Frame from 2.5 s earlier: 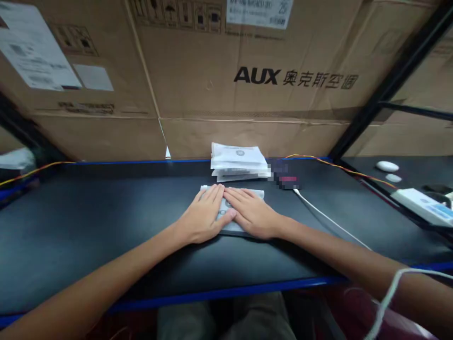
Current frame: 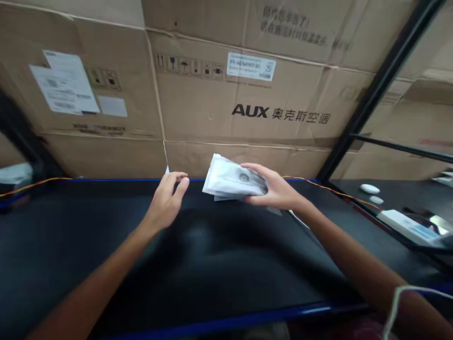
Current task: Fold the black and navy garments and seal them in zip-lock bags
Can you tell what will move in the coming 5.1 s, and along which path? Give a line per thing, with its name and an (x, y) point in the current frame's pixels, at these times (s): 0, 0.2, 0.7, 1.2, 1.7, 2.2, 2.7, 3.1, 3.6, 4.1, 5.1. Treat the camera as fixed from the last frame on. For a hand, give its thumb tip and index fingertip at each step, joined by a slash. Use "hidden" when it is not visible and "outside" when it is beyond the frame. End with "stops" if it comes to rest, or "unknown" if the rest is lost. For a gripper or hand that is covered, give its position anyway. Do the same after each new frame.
frosted zip-lock bag with logo: (235, 179) (232, 173) (234, 174) (234, 174) (234, 174) (234, 174) (234, 174) (234, 174) (234, 174) (235, 174) (203, 273)
left hand: (187, 178)/(189, 178) (187, 182)/(189, 187) (210, 204)/(210, 209) (219, 223)/(219, 206) (218, 216)/(216, 214) (209, 211)/(209, 218) (210, 212)/(209, 218) (210, 215)/(210, 218) (210, 216)/(209, 219) (214, 216)/(212, 218) (219, 234)/(216, 224)
right hand: (246, 198)/(239, 166) (242, 182)/(234, 167) (225, 214)/(213, 207) (215, 232)/(206, 213) (218, 225)/(220, 219) (236, 217)/(230, 223) (222, 253)/(218, 263) (238, 193)/(244, 197) (238, 195)/(239, 173) (237, 202)/(231, 179) (228, 221)/(219, 214)

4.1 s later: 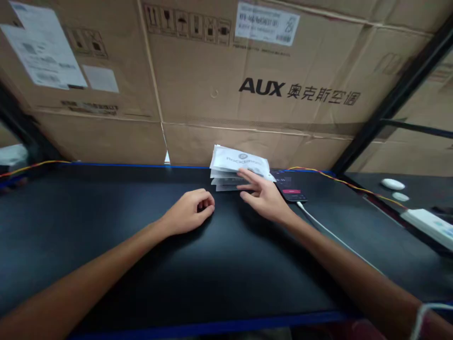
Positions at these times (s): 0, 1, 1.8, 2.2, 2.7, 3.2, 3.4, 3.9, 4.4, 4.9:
frosted zip-lock bag with logo: (241, 161) (202, 267) (197, 265) (192, 244) (187, 242) (195, 240) (197, 252) (203, 252) (185, 246) (163, 196)
left hand: (216, 208)/(214, 210) (221, 228)/(217, 215) (223, 229)/(227, 212) (215, 213)/(216, 200) (213, 211)/(217, 199) (211, 194)/(218, 192) (226, 212)/(228, 194) (228, 269)/(228, 198) (208, 256)/(210, 197) (186, 177)/(178, 187)
right hand: (242, 194)/(236, 167) (231, 214)/(221, 206) (236, 234)/(234, 237) (231, 268)/(227, 274) (227, 249)/(227, 252) (216, 235)/(207, 210) (212, 264)/(202, 222) (234, 254)/(214, 222) (265, 237)/(244, 216) (261, 243)/(237, 219)

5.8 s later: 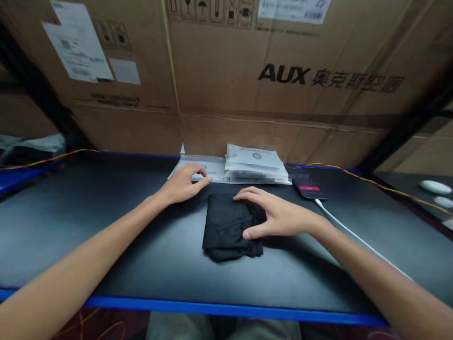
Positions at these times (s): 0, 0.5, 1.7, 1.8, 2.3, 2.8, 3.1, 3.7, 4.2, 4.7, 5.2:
black skirt-like garment: (232, 227) (226, 223) (238, 216) (238, 217) (238, 215) (234, 215) (232, 216) (226, 215) (223, 206) (228, 217) (233, 231)
left hand: (213, 178)/(207, 180) (218, 211)/(244, 201) (227, 206)/(213, 213) (228, 204)/(209, 211) (226, 215)/(235, 217) (218, 208)/(192, 212) (217, 211)/(197, 213) (194, 224)/(189, 217) (189, 207)/(183, 206) (176, 247)/(177, 250) (207, 223)/(209, 214)
right hand: (244, 241)/(231, 201) (252, 220)/(239, 193) (268, 219)/(255, 207) (272, 218)/(259, 206) (256, 218)/(242, 206) (273, 220)/(261, 208) (244, 222)/(235, 199) (246, 213)/(242, 202) (258, 214)/(258, 210) (284, 264)/(265, 249) (262, 210)/(256, 206)

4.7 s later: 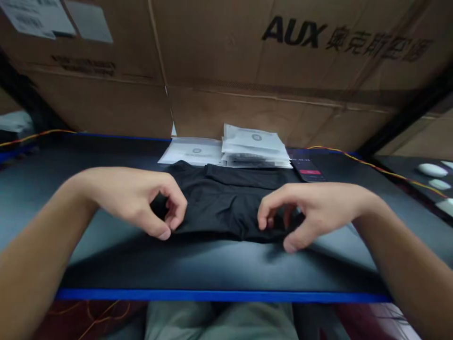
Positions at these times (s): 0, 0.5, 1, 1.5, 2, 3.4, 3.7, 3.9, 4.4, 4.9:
frosted zip-lock bag with barcode sticker: (253, 140) (253, 140) (253, 140) (253, 140) (253, 140) (219, 192) (210, 182) (212, 175) (224, 195) (261, 231)
black skirt-like garment: (226, 202) (232, 218) (226, 251) (233, 244) (168, 271) stops
left hand: (168, 236)/(169, 239) (202, 208)/(205, 199) (209, 195)/(210, 188) (219, 204)/(224, 183) (222, 199)/(223, 184) (184, 133)/(178, 138) (178, 136)/(181, 145) (190, 135)/(196, 152) (216, 171)/(210, 169) (252, 202)/(251, 202)
right hand: (287, 250)/(266, 235) (261, 194)/(255, 190) (268, 187)/(264, 188) (265, 180)/(262, 178) (266, 167)/(262, 167) (262, 171)/(255, 158) (261, 176)/(254, 161) (260, 177)/(253, 161) (258, 182)/(251, 167) (252, 185)/(246, 172)

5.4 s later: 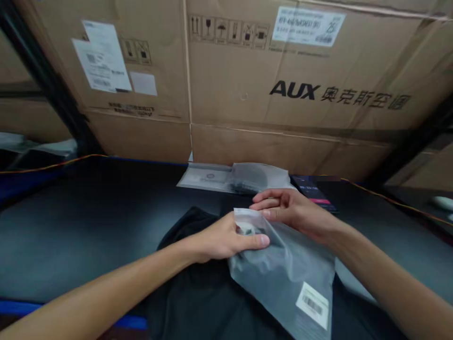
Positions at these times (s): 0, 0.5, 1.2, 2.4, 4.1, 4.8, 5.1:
frosted zip-lock bag with barcode sticker: (285, 269) (277, 262) (260, 250) (241, 228) (236, 236) (243, 182) (179, 166)
dark bundled garment: hidden hidden hidden hidden (255, 223) (302, 151) (302, 171)
left hand: (274, 242)/(272, 238) (264, 238)/(264, 230) (250, 221)/(252, 216) (236, 188)/(229, 207) (239, 186)/(242, 196) (209, 172)/(208, 164) (164, 142)/(165, 139)
right hand: (262, 216)/(255, 202) (242, 214)/(237, 201) (240, 200)/(244, 201) (230, 183)/(232, 180) (251, 225)/(253, 218) (313, 152)/(306, 154) (313, 163)/(305, 164)

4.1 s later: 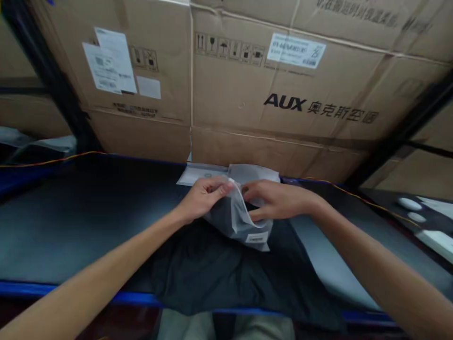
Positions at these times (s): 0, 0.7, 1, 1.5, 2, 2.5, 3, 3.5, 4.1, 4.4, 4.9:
frosted zip-lock bag with barcode sticker: (237, 215) (240, 178) (184, 165) (203, 175) (213, 177) stops
dark bundled garment: (249, 215) (289, 156) (289, 173) (254, 226) (251, 216) (254, 226) (286, 201) (245, 219) (243, 218) (242, 219) (249, 231)
left hand: (237, 183)/(238, 192) (210, 171)/(209, 165) (170, 143)/(171, 141) (215, 190)/(216, 179) (213, 188)/(214, 183) (224, 188)/(223, 188) (242, 197)/(238, 192) (238, 214)/(238, 192) (212, 208)/(243, 187) (215, 209)/(224, 212) (246, 212)/(247, 193)
right hand: (246, 217)/(247, 211) (298, 157)/(292, 159) (297, 166)/(292, 167) (251, 213)/(252, 213) (252, 199)/(253, 191) (253, 213)/(249, 197) (277, 193)/(272, 179) (255, 222)/(246, 195) (263, 221)/(249, 197) (261, 226)/(247, 200) (253, 214)/(247, 178)

